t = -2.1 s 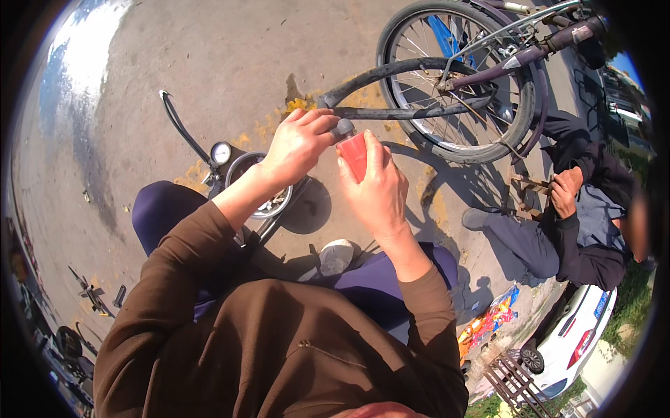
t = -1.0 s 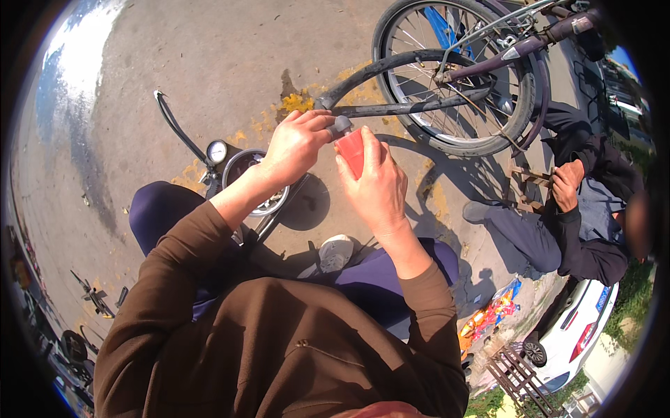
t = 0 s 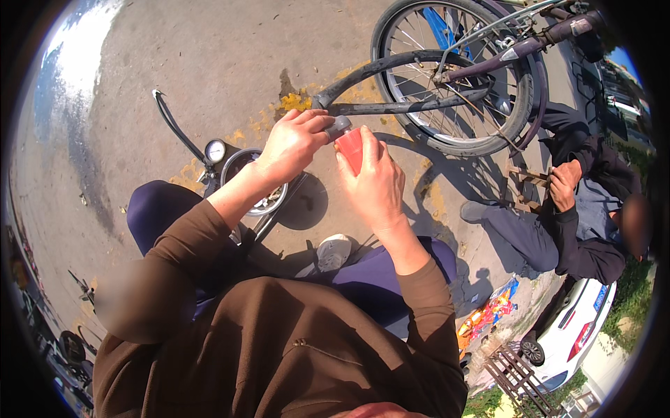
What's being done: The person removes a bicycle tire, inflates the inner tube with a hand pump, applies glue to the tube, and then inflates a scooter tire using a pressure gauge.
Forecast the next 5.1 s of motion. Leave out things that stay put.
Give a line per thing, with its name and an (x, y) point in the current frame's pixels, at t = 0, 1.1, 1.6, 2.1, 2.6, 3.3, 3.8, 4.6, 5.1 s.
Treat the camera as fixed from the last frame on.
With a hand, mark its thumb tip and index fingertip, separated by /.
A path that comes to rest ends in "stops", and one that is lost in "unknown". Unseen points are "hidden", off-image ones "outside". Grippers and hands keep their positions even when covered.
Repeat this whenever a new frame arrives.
red electric rotary grinder: (351, 149) (350, 149) (349, 150) (352, 150) (354, 151) (352, 151) (350, 151) (362, 147) (363, 162)
left hand: (314, 144)/(326, 135) (317, 148)/(323, 138) (318, 148)/(325, 137) (315, 145)/(325, 137) (312, 143)/(319, 140) (314, 136)/(325, 132) (321, 133)/(328, 131) (329, 147)/(330, 137) (320, 123)/(332, 133)
right hand: (341, 158)/(364, 128) (343, 159)/(364, 127) (342, 160)/(363, 129) (345, 160)/(366, 129) (343, 162)/(367, 132) (340, 160)/(365, 132) (338, 159)/(364, 129) (382, 130)/(353, 128) (376, 146)/(356, 142)

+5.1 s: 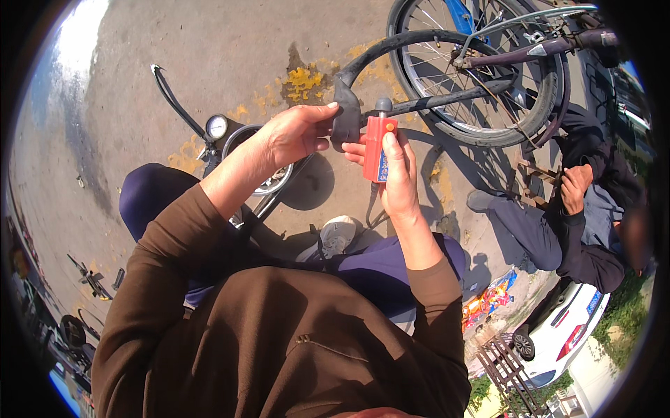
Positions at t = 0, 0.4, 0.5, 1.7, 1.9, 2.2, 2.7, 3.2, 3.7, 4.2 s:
red electric rotary grinder: (379, 146) (380, 150) (379, 150) (355, 166) (354, 159) (353, 158) (353, 164) (363, 153) (363, 155) (399, 144)
left hand: (333, 101)/(345, 112) (337, 103)/(351, 111) (335, 105)/(352, 112) (311, 73)/(362, 108) (310, 73)/(361, 108) (310, 73)/(360, 108) (314, 72)/(359, 108) (315, 75)/(360, 108) (314, 75)/(358, 107) (309, 78)/(355, 110)
right hand: (395, 131)/(372, 124) (384, 141)/(377, 130) (380, 144)/(378, 131) (364, 146)/(348, 153) (363, 142)/(347, 148) (361, 139)/(347, 147) (364, 144)/(348, 154) (373, 137)/(353, 148) (373, 135)/(353, 148) (417, 127)/(390, 127)

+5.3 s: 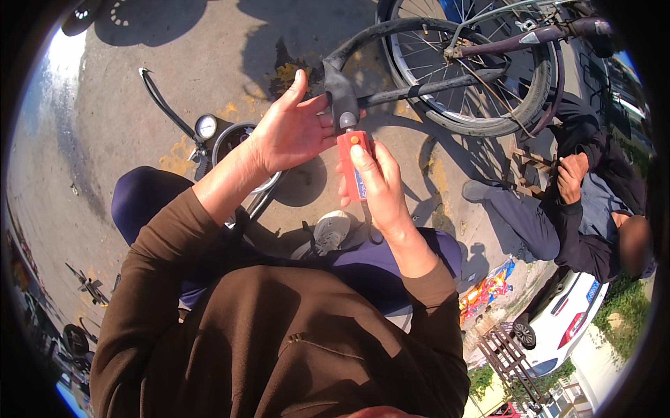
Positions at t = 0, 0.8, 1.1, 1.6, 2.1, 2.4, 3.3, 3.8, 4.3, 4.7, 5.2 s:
right hand: (358, 146)/(345, 149) (362, 146)/(347, 149) (357, 147)/(343, 151) (358, 145)/(345, 149) (359, 143)/(346, 147) (362, 137)/(348, 143) (361, 136)/(351, 137) (360, 137)/(350, 139) (362, 138)/(351, 139) (366, 138)/(354, 142) (370, 137)/(357, 141)

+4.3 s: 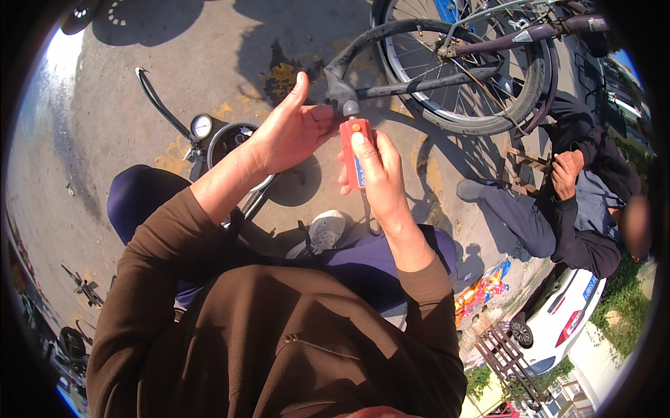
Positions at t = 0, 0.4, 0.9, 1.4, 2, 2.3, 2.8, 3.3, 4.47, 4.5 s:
red electric rotary grinder: (356, 152) (352, 155) (358, 153) (349, 162) (358, 149) (371, 142) (353, 165) (351, 160) (361, 164) (355, 167)
left hand: (299, 73)/(353, 107) (299, 72)/(351, 108) (299, 70)/(355, 105) (292, 69)/(351, 100) (293, 71)/(344, 101) (297, 73)/(350, 101) (318, 92)/(346, 101) stops
right hand: (357, 135)/(345, 137) (361, 134)/(349, 140) (364, 134)/(351, 139) (351, 145)/(342, 149) (363, 131)/(350, 137) (382, 124)/(364, 128) (358, 144)/(343, 150) (356, 141)/(340, 146) (371, 140)/(354, 147) (365, 143)/(349, 151)

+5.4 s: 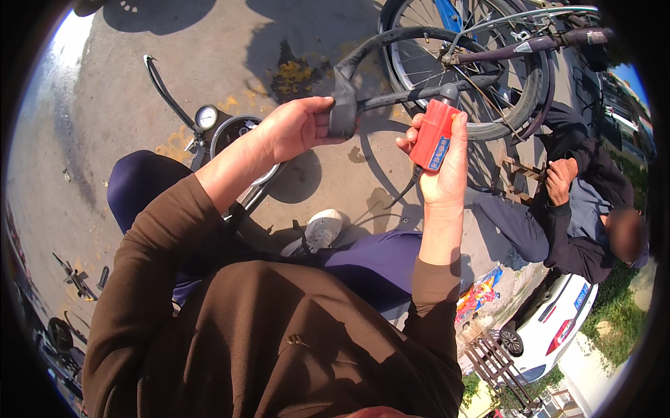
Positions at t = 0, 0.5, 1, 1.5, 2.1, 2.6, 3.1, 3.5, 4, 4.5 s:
black bicycle inner tube: (352, 60) (337, 65) (325, 49) stops
red electric rotary grinder: (433, 134) (386, 158) (375, 153) (346, 157) stops
red and white glue tube: hidden hidden hidden hidden (260, 153) (258, 149) (247, 155) (322, 116) (328, 86) (331, 83)
small white glue cap: hidden hidden hidden hidden hidden hidden hidden (290, 117) (303, 80) (300, 76)
left hand: (328, 97)/(350, 108) (295, 95)/(315, 104) (287, 63)/(299, 81) (301, 68)/(309, 79) (306, 70)/(315, 82) (309, 69)/(317, 79) (298, 68)/(310, 80) (290, 76)/(303, 81) (297, 75)/(303, 79) (289, 66)/(296, 83)
right hand: (465, 115)/(426, 111) (379, 146)/(384, 155) (365, 151)/(383, 150) (270, 175)/(261, 172) (262, 158)/(255, 147) (264, 143)/(262, 128) (253, 158)/(250, 150) (315, 117)/(320, 107) (332, 83)/(334, 75) (328, 83)/(340, 73)

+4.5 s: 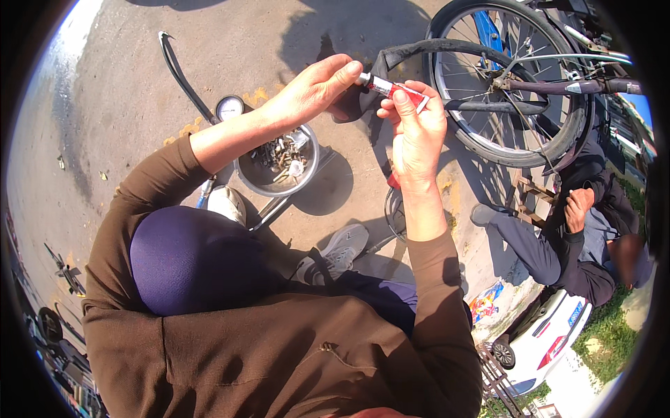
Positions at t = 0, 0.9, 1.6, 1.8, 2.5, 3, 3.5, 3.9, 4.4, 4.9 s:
red and white glue tube: (397, 92) (406, 96) (404, 100) (403, 100) (395, 101) (402, 97) (398, 89) (400, 92) (400, 91) (375, 120)
small white glue cap: (362, 77) (350, 69) (357, 72) (358, 74) (359, 75) (361, 76) (359, 84) (362, 87) (364, 83) (335, 131)
left hand: (356, 64)/(353, 85) (344, 58)/(357, 71) (351, 63)/(366, 75) (353, 63)/(367, 77) (352, 63)/(368, 78) (352, 64)/(367, 79) (356, 67)/(366, 88) (362, 75)/(369, 88) (364, 73)/(370, 90) (347, 45)/(368, 65)
right hand: (397, 92)/(407, 82) (423, 92)/(418, 82) unknown

